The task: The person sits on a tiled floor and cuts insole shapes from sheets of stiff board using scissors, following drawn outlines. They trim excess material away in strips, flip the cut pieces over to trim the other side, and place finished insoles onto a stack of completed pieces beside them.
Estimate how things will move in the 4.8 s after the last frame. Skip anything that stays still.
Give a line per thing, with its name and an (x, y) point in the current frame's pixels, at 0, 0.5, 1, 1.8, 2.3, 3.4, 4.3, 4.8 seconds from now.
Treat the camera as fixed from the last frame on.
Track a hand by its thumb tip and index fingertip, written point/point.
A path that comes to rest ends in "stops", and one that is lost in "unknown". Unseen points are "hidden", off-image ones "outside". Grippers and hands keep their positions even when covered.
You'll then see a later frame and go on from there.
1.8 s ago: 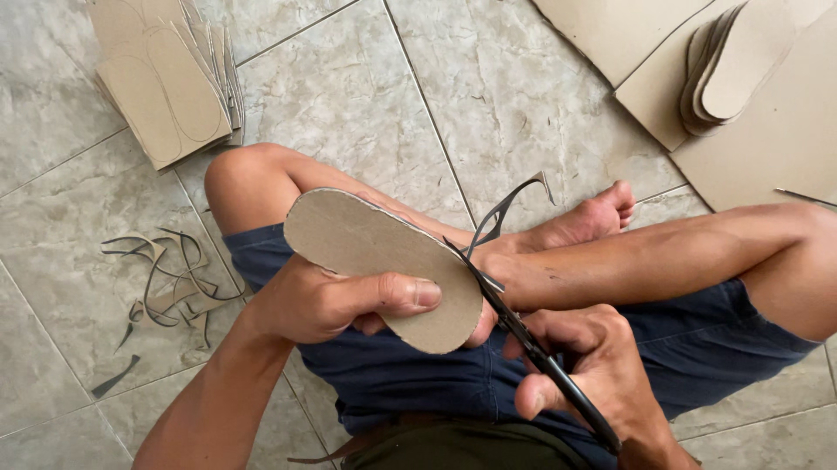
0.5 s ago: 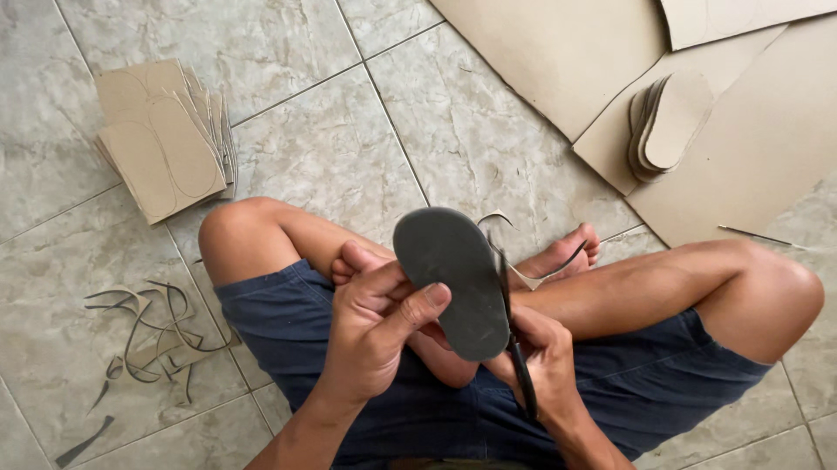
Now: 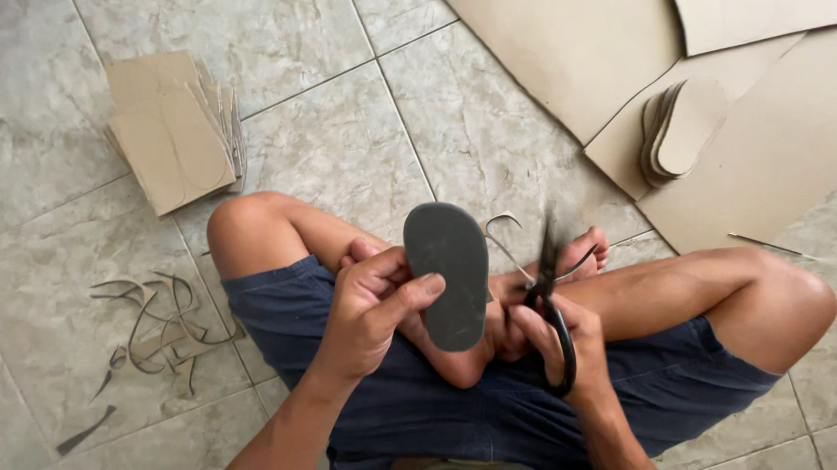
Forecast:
black scissors: (547, 294) (543, 294) (536, 297) (827, 224) (640, 201) (422, 299) (424, 273) (463, 261)
tan insole with dark backing: (447, 274) (460, 271) (474, 279) (769, 159) (690, 124) stops
thin curved offcut strip: (526, 274) (526, 274) (526, 274) (526, 274) (470, 243) hidden hidden (226, 308)
tan board piece with insole outline: (170, 150) (170, 150) (170, 150) (170, 150) (170, 150) (170, 150) (188, 140) (363, 211)
left hand: (434, 282)/(450, 265) (448, 287)/(461, 272) (460, 287)/(474, 278) (475, 273)/(480, 214) (472, 253)/(476, 243) (234, 247)/(213, 235) (269, 147)/(165, 128) (425, 265)/(343, 207)
right hand: (521, 310)/(509, 302) (526, 303)/(510, 310) (534, 307)/(506, 321) (743, 215)/(764, 208) (610, 213)/(639, 221) (417, 330)/(418, 322) (423, 278)/(410, 286) (438, 273)/(435, 278)

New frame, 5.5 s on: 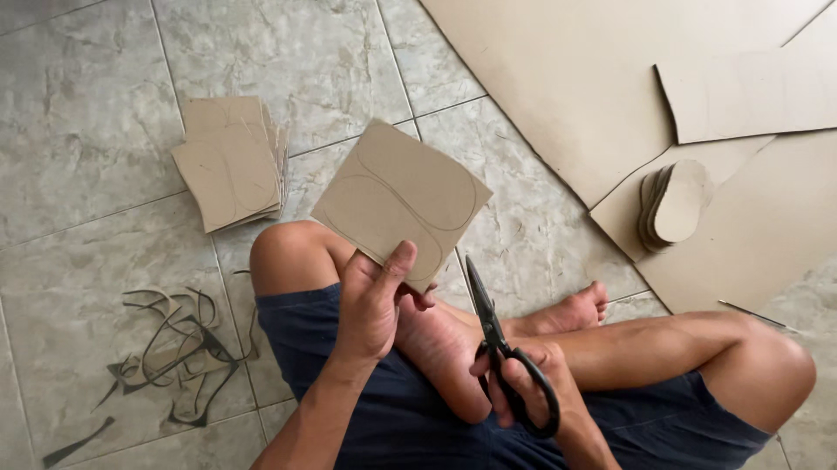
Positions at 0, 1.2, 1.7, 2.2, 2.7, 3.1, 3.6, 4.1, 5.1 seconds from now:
black scissors: (497, 342) (502, 370) (510, 385) (513, 381) (522, 392) (520, 392) (514, 392) (512, 384) (519, 392)
tan board piece with insole outline: (402, 202) (450, 237) (460, 274) (461, 289) (473, 306) (476, 321) (471, 348) (458, 365) (416, 363)
left hand: (403, 250)/(415, 251) (450, 299)/(449, 322) (446, 315)/(450, 342) (441, 306)/(446, 328) (448, 301)/(434, 340) (454, 315)/(451, 339) (464, 332)/(464, 344) (464, 339)/(466, 349) (441, 307)/(463, 353)
right hand: (507, 356)/(478, 371) (473, 403)/(491, 377) (478, 387)/(485, 363) (493, 409)/(494, 405) (486, 399)/(487, 366) (497, 393)/(501, 387) (491, 407)/(499, 396) (493, 410)/(496, 402) (495, 420)/(497, 403)

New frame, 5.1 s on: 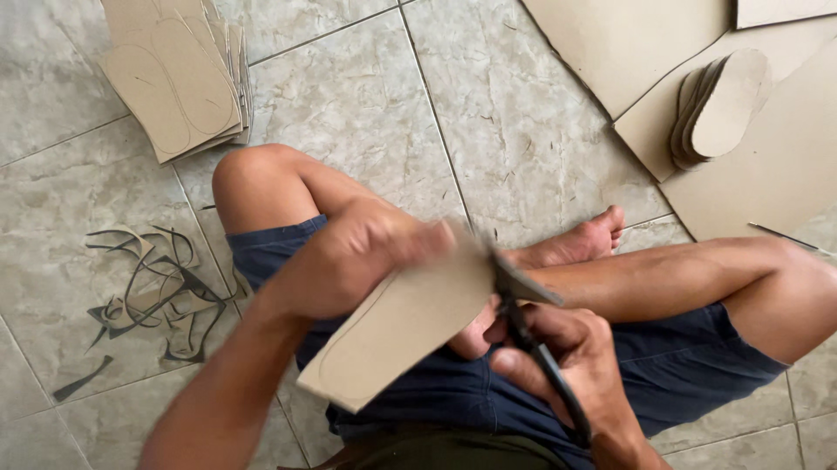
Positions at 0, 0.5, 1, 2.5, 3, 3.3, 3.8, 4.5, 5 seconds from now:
black scissors: (519, 329) (515, 322) (521, 336) (509, 338) (510, 346) (511, 347) (522, 355) (524, 329) (513, 317)
tan board piece with insole outline: (399, 320) (403, 305) (399, 310) (404, 239) (422, 255) (435, 267) (460, 300) (484, 337) (483, 359)
tan board remnant with curved strip: (526, 282) (450, 227) (454, 206) (497, 204) (505, 228) (495, 225) (508, 226) (509, 229) (471, 241)
left hand: (431, 250)/(458, 301) (454, 289)/(478, 272) (457, 298)/(485, 284) (407, 237)/(418, 236) (424, 255)/(433, 257) (438, 266)/(439, 275) (461, 296)/(466, 302) (471, 292)/(487, 274) (470, 311)/(492, 293)
right hand: (494, 359)/(496, 339) (506, 366)/(491, 290) (524, 393)/(493, 325) (503, 387)/(481, 338) (496, 395)/(502, 364) (493, 395)/(500, 363) (484, 364)/(492, 333) (489, 366)/(488, 335) (481, 378)/(486, 345)

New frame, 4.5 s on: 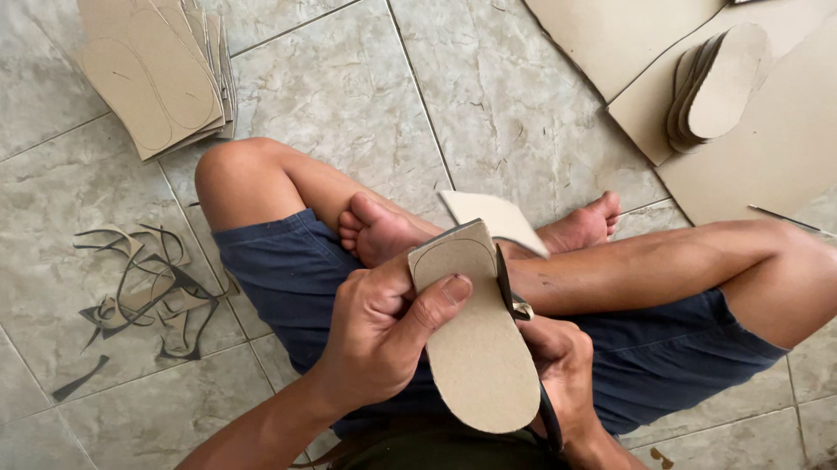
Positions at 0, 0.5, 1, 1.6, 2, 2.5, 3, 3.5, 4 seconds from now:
black scissors: (518, 320) (507, 308) (509, 337) (502, 336) (505, 338) (516, 323) (505, 325) (508, 332) (509, 337)
tan board piece with insole outline: (473, 329) (473, 352) (460, 370) (425, 370) (415, 372) (412, 320) (398, 320) (385, 304) (377, 284)
tan board remnant with curved strip: (497, 218) (459, 232) (458, 246) (456, 246) (459, 248) (463, 217) (461, 210) (465, 206) (458, 210)
left hand: (459, 284)/(476, 265) (459, 303)/(482, 284) (462, 319)/(485, 305) (445, 314)/(471, 312) (447, 319)/(471, 329) (475, 314)/(487, 308) (437, 298)/(476, 278) (433, 290)/(461, 298) (437, 281)/(450, 274)
right hand: (483, 357)/(482, 327) (475, 370)/(481, 336) (493, 372)/(483, 323) (471, 371)/(484, 346) (478, 378)/(490, 358) (513, 387)/(488, 314) (499, 385)/(478, 325) (500, 387)/(483, 338) (510, 387)/(475, 331)

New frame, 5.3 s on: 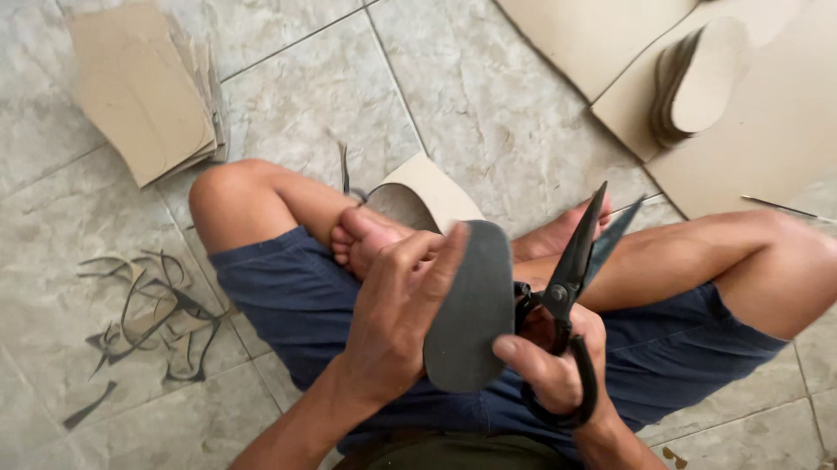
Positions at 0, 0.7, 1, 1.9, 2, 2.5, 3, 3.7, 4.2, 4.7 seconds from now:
black scissors: (562, 298) (524, 310) (541, 280) (519, 260) (544, 257) (548, 263) (521, 287) (527, 294) (531, 300) (565, 276)
tan board piece with insole outline: (471, 307) (477, 271) (477, 264) (471, 372) (465, 364) (459, 258) (473, 290) (451, 324) (432, 326) (471, 276)
left hand: (461, 294)/(456, 231) (454, 273)/(472, 239) (461, 267)/(476, 246) (487, 320)/(516, 290) (475, 352)/(513, 329) (439, 247)/(440, 232) (456, 256)/(462, 236) (454, 297)/(466, 274) (442, 298)/(450, 271) (463, 261)/(467, 241)
right hand: (499, 339)/(500, 308) (493, 313)/(490, 299) (515, 288)/(510, 299) (515, 288)/(493, 278) (512, 285)/(502, 273) (517, 299)/(496, 284) (494, 318)/(512, 275) (499, 328)/(543, 301) (508, 336)/(557, 319) (525, 328)/(507, 287)

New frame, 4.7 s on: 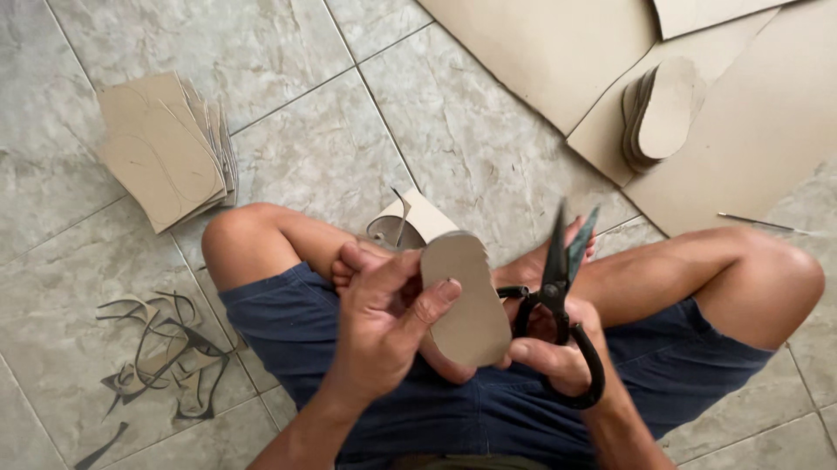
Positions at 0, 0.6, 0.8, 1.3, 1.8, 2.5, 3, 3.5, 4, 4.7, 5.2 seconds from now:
black scissors: (555, 296) (552, 268) (558, 284) (523, 313) (515, 361) (532, 324) (566, 297) (586, 264) (695, 246) (574, 215) (555, 268)
tan board piece with insole outline: (463, 300) (475, 275) (478, 276) (464, 294) (364, 267) (407, 278) (487, 279) (493, 274) (595, 193) (669, 109) (669, 109)
tan board remnant with curved strip: (421, 218) (421, 218) (421, 218) (421, 218) (421, 218) (421, 218) (421, 218) (421, 218) (421, 218) (465, 225) (468, 256)
left hand: (455, 286)/(458, 267) (456, 289)/(461, 257) (463, 286)/(468, 254) (440, 273)/(444, 254) (399, 303)/(416, 316) (420, 319)/(449, 325) (482, 292)/(490, 266) (480, 286)/(488, 264) (473, 263)/(483, 221) (424, 225)/(453, 201) (440, 270)/(442, 256)
right hand: (519, 349)/(501, 310) (534, 300)/(511, 295) (512, 319)/(499, 300) (492, 342)/(495, 319) (515, 423)/(493, 354) (515, 369)/(511, 347) (517, 319)/(517, 301) (554, 267)/(556, 278) (643, 246)/(637, 240) (545, 224)/(557, 221) (504, 295)/(502, 286)

